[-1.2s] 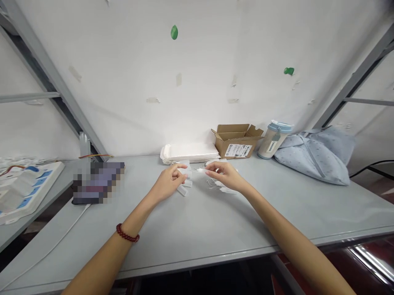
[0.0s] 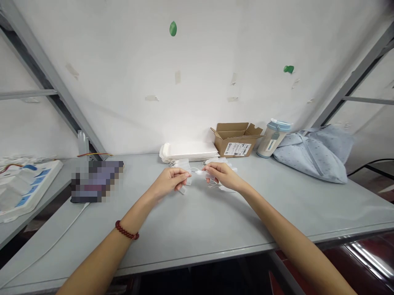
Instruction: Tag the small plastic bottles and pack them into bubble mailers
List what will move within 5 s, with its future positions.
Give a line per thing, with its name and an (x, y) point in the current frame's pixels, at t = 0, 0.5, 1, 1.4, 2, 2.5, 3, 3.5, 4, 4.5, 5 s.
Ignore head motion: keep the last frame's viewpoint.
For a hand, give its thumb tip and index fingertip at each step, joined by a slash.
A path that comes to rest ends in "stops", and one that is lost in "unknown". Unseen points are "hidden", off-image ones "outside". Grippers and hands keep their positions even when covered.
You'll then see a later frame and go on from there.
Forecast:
small clear plastic bottle with white cap: (204, 172) (203, 175) (203, 176) (202, 177) (203, 180) (204, 183) (203, 179) (205, 179) (204, 184) stops
left hand: (190, 174)/(190, 180) (190, 176)/(190, 181) (191, 176)/(190, 182) (191, 177)/(190, 182) (194, 180)/(193, 186) (196, 183)/(194, 190) (195, 179)/(194, 185) (193, 178)/(194, 185) (196, 184)/(193, 190) (196, 181)/(196, 190) (197, 182)/(193, 189)

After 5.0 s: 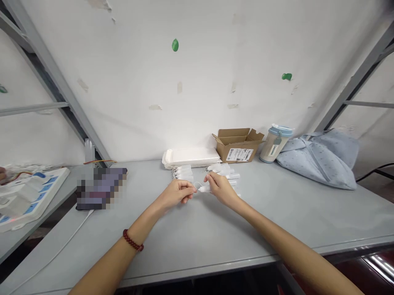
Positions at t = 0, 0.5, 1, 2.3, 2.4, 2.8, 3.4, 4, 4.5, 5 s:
small clear plastic bottle with white cap: (206, 189) (186, 171) (185, 174) hidden hidden hidden hidden hidden hidden hidden
small clear plastic bottle with white cap: hidden (228, 183) (227, 182) (207, 182) (206, 183) (207, 182) (206, 184) (205, 184) (203, 187) (202, 187)
left hand: (199, 189)/(195, 195) (175, 173)/(172, 180) (176, 182)/(167, 188) (191, 183)/(191, 181) (194, 185)/(194, 183) (196, 185)/(194, 191) (195, 183)/(194, 189) (196, 185)/(191, 194) (196, 187)/(195, 194) (196, 189)/(197, 194)
right hand: (208, 175)/(205, 183) (221, 174)/(219, 174) (230, 183)/(224, 180) (208, 183)/(201, 182) (206, 183)/(200, 183) (206, 182)/(201, 184) (205, 182)/(201, 186) (204, 185)/(200, 189) (203, 187)/(199, 189) (203, 189)/(198, 186)

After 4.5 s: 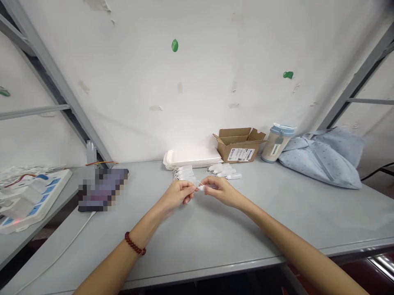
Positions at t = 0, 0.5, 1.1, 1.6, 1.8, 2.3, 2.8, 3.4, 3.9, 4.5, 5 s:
small clear plastic bottle with white cap: (204, 188) (204, 188) (204, 187) (202, 187) (200, 184) (187, 174) (187, 176) (187, 175) hidden hidden hidden
small clear plastic bottle with white cap: (227, 189) (227, 189) (227, 189) (227, 189) (227, 189) (227, 189) (227, 189) (226, 189) (224, 186) (215, 180) (212, 183)
left hand: (197, 188)/(197, 195) (198, 190)/(198, 195) (196, 186)/(197, 192) (198, 187)/(195, 193) (191, 183)/(189, 188) (178, 172)/(176, 178) (178, 174)/(176, 181) (177, 174)/(177, 174) (185, 178)/(188, 177) (192, 184)/(195, 177) (194, 186)/(197, 186)
right hand: (205, 188)/(200, 189) (204, 190)/(200, 186) (205, 187)/(201, 187) (203, 186)/(199, 187) (202, 186)/(199, 187) (215, 176)/(211, 178) (222, 182)/(220, 185) (225, 190)/(222, 188) (224, 186)/(221, 187) (213, 178)/(210, 178) (210, 177)/(202, 178)

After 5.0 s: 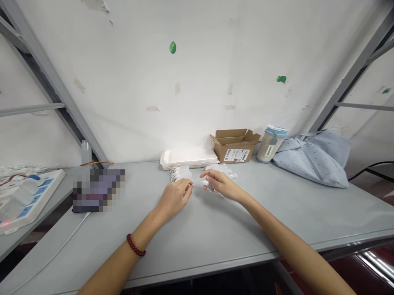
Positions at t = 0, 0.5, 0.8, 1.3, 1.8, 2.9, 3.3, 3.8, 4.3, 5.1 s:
small clear plastic bottle with white cap: (208, 183) (208, 184) (202, 186) (201, 185) (201, 186) (204, 189) (201, 182) (187, 172) (183, 174) hidden
small clear plastic bottle with white cap: hidden hidden hidden hidden hidden hidden hidden hidden (229, 195) (206, 179)
left hand: (191, 186)/(194, 186) (195, 187)/(196, 192) (196, 184)/(195, 190) (197, 184)/(194, 193) (197, 184)/(193, 194) (202, 190)/(199, 198) (194, 181)/(194, 186) (182, 171)/(180, 177) (176, 170)/(174, 175) (184, 174)/(185, 176)
right hand: (206, 177)/(199, 178) (205, 177)/(200, 178) (203, 180)/(199, 181) (202, 181)/(198, 183) (202, 181)/(198, 183) (201, 183)/(198, 180) (201, 182)/(200, 177) (204, 178)/(203, 173) (222, 191)/(225, 186) (206, 183)/(203, 179)

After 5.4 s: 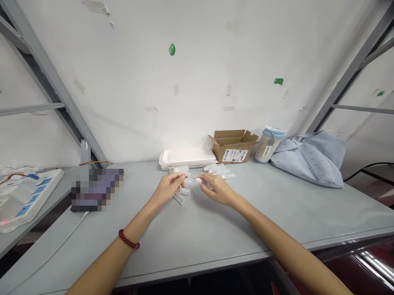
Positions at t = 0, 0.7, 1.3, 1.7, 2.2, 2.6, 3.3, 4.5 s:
left hand: (187, 176)/(190, 178) (191, 179)/(191, 184) (194, 181)/(194, 185) (193, 181)/(194, 186) (192, 183)/(194, 186) (192, 184)/(194, 187) (193, 187)/(196, 189) (190, 181)/(188, 190)
right hand: (202, 185)/(197, 182) (200, 184)/(196, 186) (200, 185)/(195, 188) (200, 185)/(195, 187) (200, 186)/(197, 190) (199, 189)/(199, 193) (199, 191)/(197, 195) (198, 184)/(197, 183)

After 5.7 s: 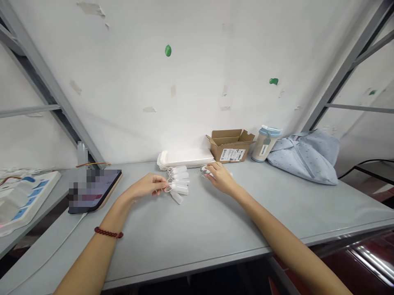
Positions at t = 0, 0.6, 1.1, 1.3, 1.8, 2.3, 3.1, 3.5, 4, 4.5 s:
small clear plastic bottle with white cap: (179, 188) (175, 208) (180, 202) stops
small clear plastic bottle with white cap: hidden hidden (208, 169) (208, 167) (203, 167) (199, 170) (196, 175) (196, 176) (194, 180) (193, 183)
left hand: (171, 185)/(167, 192) (168, 201)/(164, 205) (174, 196)/(168, 203) (171, 195)/(167, 198) (185, 201)/(183, 199) (183, 181)/(182, 179) (185, 182)/(186, 185) (185, 182)/(187, 186) (186, 185)/(187, 189) (185, 187)/(185, 193)
right hand: (207, 174)/(204, 170) (209, 175)/(204, 169) (214, 172)/(206, 169) (211, 168)/(207, 165) (208, 169)/(204, 165) (206, 169)/(202, 167) (202, 171)/(199, 174) (202, 171)/(199, 174) (200, 174)/(198, 180) (198, 177)/(197, 184)

